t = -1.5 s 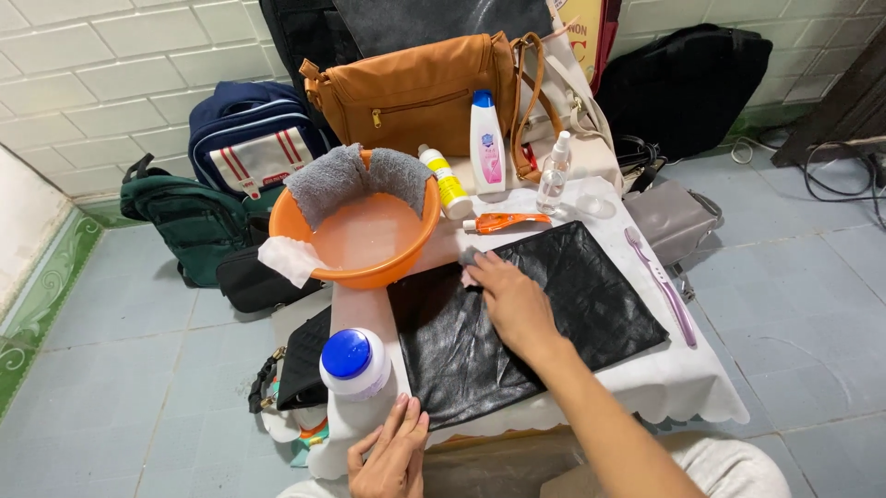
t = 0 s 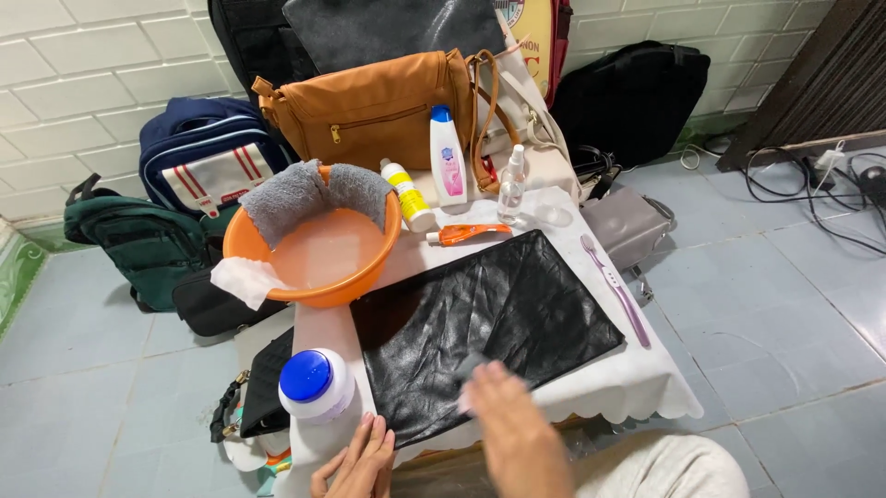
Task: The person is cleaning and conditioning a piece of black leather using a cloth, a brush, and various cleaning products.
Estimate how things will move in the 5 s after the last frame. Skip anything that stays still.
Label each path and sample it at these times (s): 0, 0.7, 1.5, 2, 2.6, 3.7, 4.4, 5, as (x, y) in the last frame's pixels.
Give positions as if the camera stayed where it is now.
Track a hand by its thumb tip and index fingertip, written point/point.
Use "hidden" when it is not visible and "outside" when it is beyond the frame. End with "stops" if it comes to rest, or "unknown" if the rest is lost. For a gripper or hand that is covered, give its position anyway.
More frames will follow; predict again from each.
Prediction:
small gray cloth: (472, 376) (406, 414) (428, 320) (330, 248) (331, 253) (297, 209) (305, 228) (311, 243)
left hand: (388, 454)/(396, 445) (391, 456)/(398, 450) (397, 455)/(403, 446) (395, 450)/(401, 448) (404, 447)/(407, 442) stops
right hand: (490, 431)/(468, 384) (412, 468)/(397, 434) (431, 312)/(423, 298) (330, 234)/(329, 226) (346, 263)/(342, 251) (276, 217)/(293, 239) (279, 204)/(306, 232) (325, 249)/(323, 239)

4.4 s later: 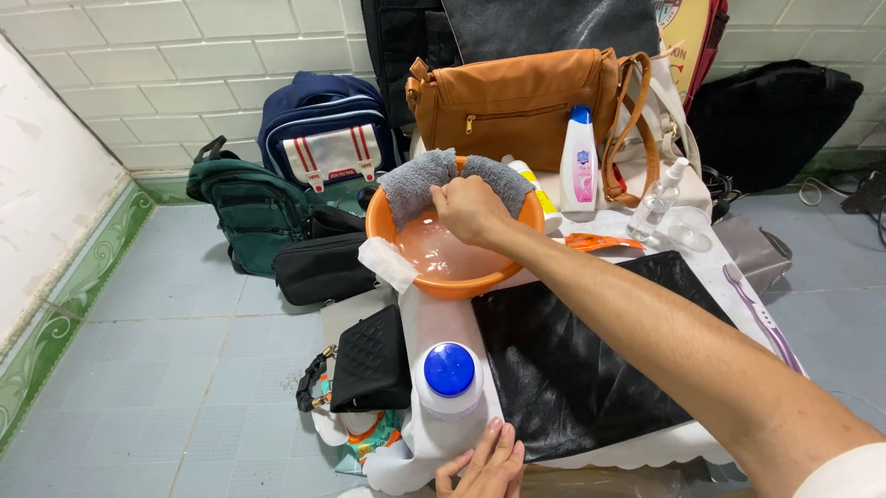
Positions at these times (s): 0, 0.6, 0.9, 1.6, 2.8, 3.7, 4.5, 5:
small gray cloth: (450, 218) (448, 233) (455, 242) (458, 223) (465, 230) hidden (452, 198) (464, 200)
right hand: (435, 190)/(452, 222) (461, 241)/(459, 231) (458, 233)/(465, 227) (460, 200)/(445, 190) (434, 187)/(444, 214) (425, 197)/(442, 227) (438, 204)/(436, 193) (442, 177)/(434, 185)

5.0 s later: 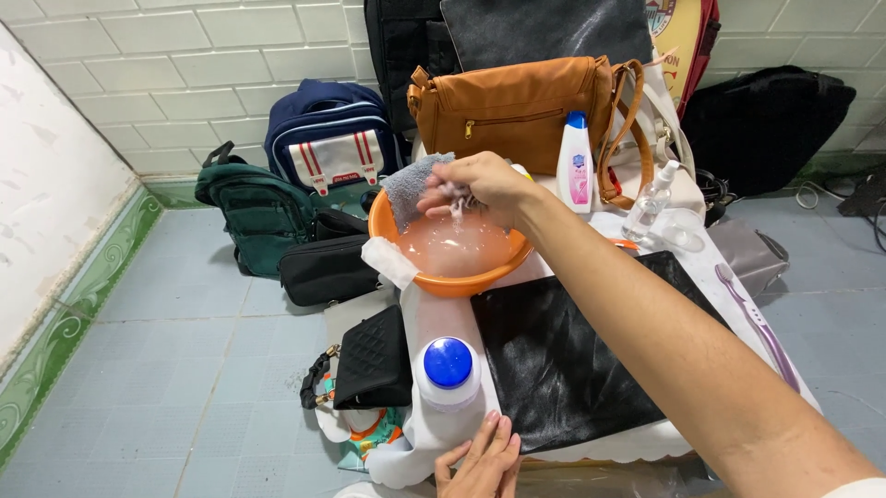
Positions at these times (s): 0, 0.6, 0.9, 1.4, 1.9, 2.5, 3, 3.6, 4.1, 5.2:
small gray cloth: (460, 199) hidden hidden hidden (461, 218) (450, 255) (455, 261) (444, 292) (480, 288) (465, 291)
white pump bottle with yellow label: (521, 173) (521, 173) (521, 173) (521, 173) (521, 173) (521, 173) (521, 173) (521, 173) (537, 185) (745, 402)
left hand: (514, 455)/(522, 447) (513, 454)/(519, 450) (514, 455)/(520, 449) (517, 454)/(522, 449) (523, 466)/(519, 443) (474, 267)/(440, 231) (465, 256)/(456, 249) (425, 289)/(449, 255) (459, 296)/(466, 277) (674, 314)/(672, 293)
right hand: (438, 177)/(431, 185) (430, 148)/(458, 184) (436, 169)/(456, 195) (441, 170)/(458, 203) (435, 218)/(455, 225) (453, 249)/(434, 222) (466, 245)/(449, 220) (462, 296)/(459, 295) (543, 199)/(550, 175) (670, 392)/(664, 280)

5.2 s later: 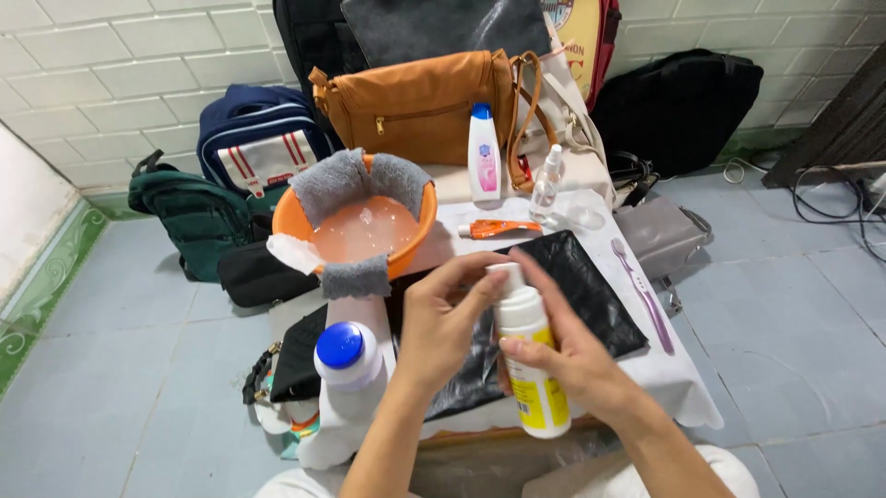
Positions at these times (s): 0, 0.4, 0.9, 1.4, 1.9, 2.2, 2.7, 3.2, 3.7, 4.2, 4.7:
white pump bottle with yellow label: (530, 354) (567, 335) (536, 341) (528, 338) (521, 341) (522, 339) (528, 328) (478, 196) (449, 185) stops
left hand: (503, 284)/(507, 266) (448, 381)/(440, 352) (442, 426)/(427, 392) (449, 429)/(430, 391) (449, 428)/(433, 393) (448, 427)/(432, 392) (448, 428)/(432, 394) (448, 433)/(432, 400) (454, 432)/(440, 402) stops
right hand: (506, 355)/(512, 255) (519, 327)/(512, 257) (514, 320)/(503, 263) (494, 339)/(466, 297) (484, 341)/(465, 306) (487, 340)/(465, 301) (491, 323)/(472, 277) (460, 185)/(469, 126) (428, 182)/(449, 126) (476, 195)/(486, 149) (650, 302)/(666, 301)

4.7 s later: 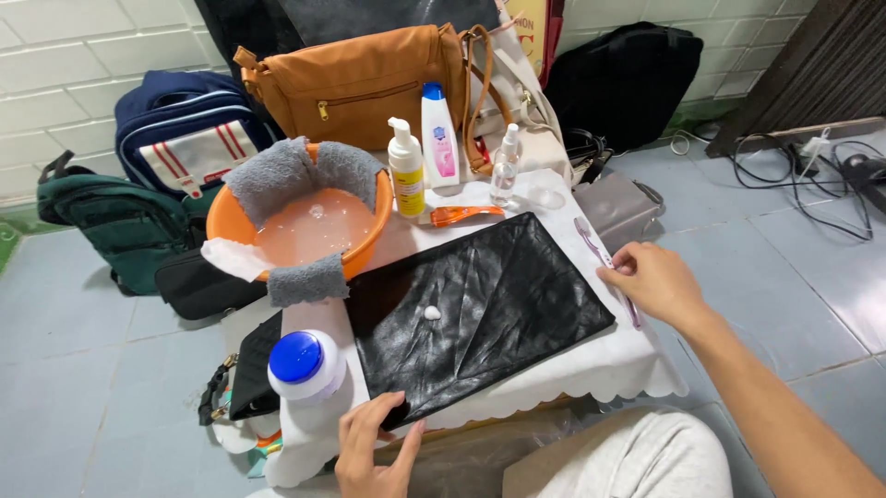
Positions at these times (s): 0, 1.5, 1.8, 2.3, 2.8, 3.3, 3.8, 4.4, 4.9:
purple toothbrush: (608, 270) (341, 189) (351, 196) (345, 191) (357, 187) (476, 337) (448, 339) (444, 339) (471, 311)
left hand: (421, 430)/(400, 398) (415, 431)/(396, 400) (414, 426)/(397, 395) (406, 430)/(388, 397) (390, 435)/(356, 417) (388, 427)/(365, 414) (391, 422)/(361, 398) (412, 434)/(389, 410) (434, 440)/(388, 403)
right hand: (603, 274)/(619, 271) (352, 181)/(360, 182) (360, 189)/(362, 192) (348, 182)/(353, 187) (375, 196)/(375, 202) (499, 357)/(475, 342) (471, 372)/(447, 339) (478, 382)/(449, 341) (492, 353)/(471, 317)

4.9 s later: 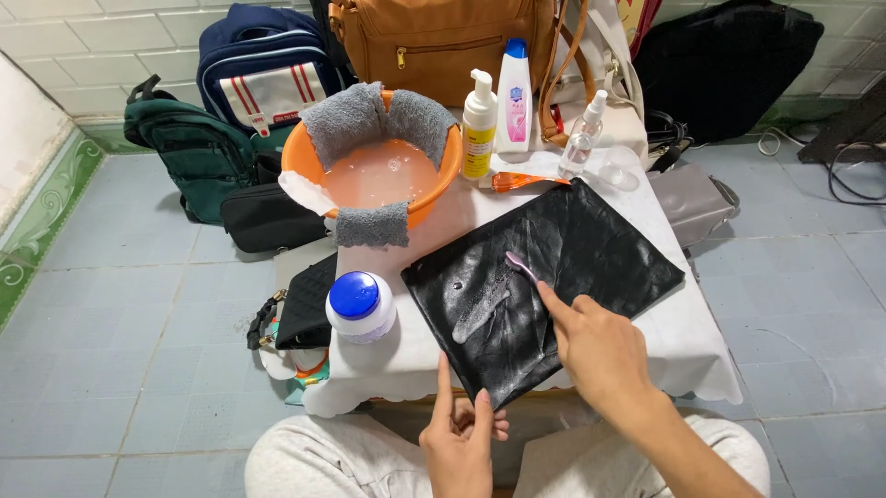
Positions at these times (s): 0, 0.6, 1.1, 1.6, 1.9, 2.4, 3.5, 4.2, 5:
purple toothbrush: (539, 284) (564, 286) (545, 286) (507, 291) (523, 264) (487, 235) (501, 262) (504, 360) (496, 335)
black leather pouch: (541, 286) (562, 286) (578, 286) stops
left hand: (485, 400)/(443, 357) (461, 368)/(466, 312) (459, 342)/(444, 315) (460, 344)/(447, 322) (459, 345)/(449, 323) (459, 345)/(446, 321) (456, 346)/(444, 324) (478, 370)/(452, 337) (482, 368)/(439, 328)
right hand: (555, 329)/(539, 289) (577, 320)/(565, 292) (554, 325)/(544, 293) (521, 333)/(514, 294) (537, 297)/(522, 269) (515, 264)/(491, 242) (536, 288)/(506, 268) (545, 386)/(512, 356) (537, 365)/(499, 338)

